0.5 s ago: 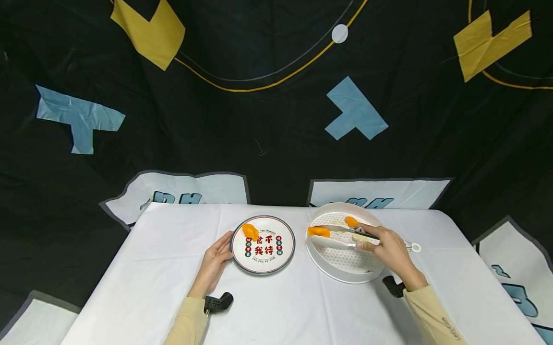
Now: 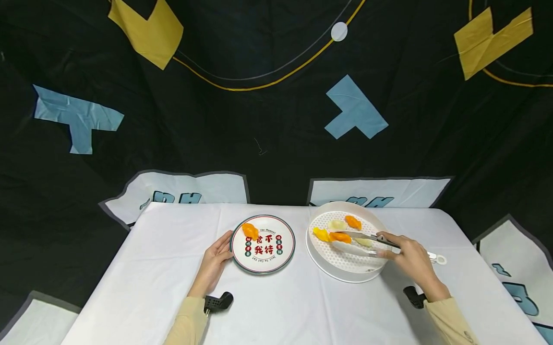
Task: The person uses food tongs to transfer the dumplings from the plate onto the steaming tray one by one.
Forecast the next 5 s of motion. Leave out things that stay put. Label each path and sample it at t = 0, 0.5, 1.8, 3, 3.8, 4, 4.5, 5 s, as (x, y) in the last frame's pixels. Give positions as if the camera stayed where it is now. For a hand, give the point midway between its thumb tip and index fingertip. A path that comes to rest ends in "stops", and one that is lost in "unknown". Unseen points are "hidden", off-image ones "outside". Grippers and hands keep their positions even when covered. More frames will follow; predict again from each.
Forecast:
white and metal food tongs: (377, 245) (388, 250) (361, 236) (286, 237) (279, 238) (279, 237) (293, 233) (318, 229)
orange dumpling: (340, 237) (351, 241) (352, 248) stops
orange dumpling: (250, 231) (250, 231) (250, 231) (250, 231) (250, 231) (250, 229) (260, 226) (283, 220)
right hand: (371, 241) (381, 245) (354, 232) (277, 233) (273, 234) (274, 233) (286, 229) (313, 227)

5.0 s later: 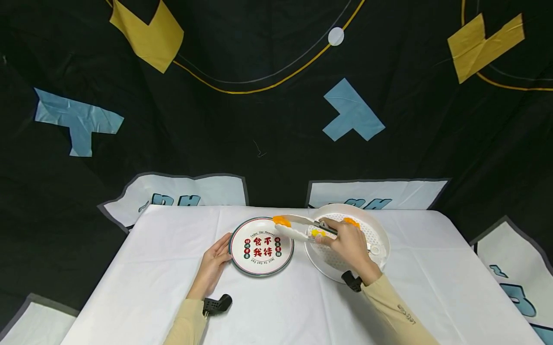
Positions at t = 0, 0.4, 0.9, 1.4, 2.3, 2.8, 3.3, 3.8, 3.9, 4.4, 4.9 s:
white and metal food tongs: (316, 231) (342, 234) (366, 250) (371, 259) (371, 259) (362, 257) (327, 266) (307, 275) (305, 276) (300, 279) (300, 281)
orange dumpling: (282, 221) (303, 220) (325, 233) (331, 245) (329, 256) stops
right hand: (311, 229) (335, 230) (359, 245) (365, 253) (364, 255) (352, 252) (320, 262) (302, 270) (299, 271) (295, 274) (294, 276)

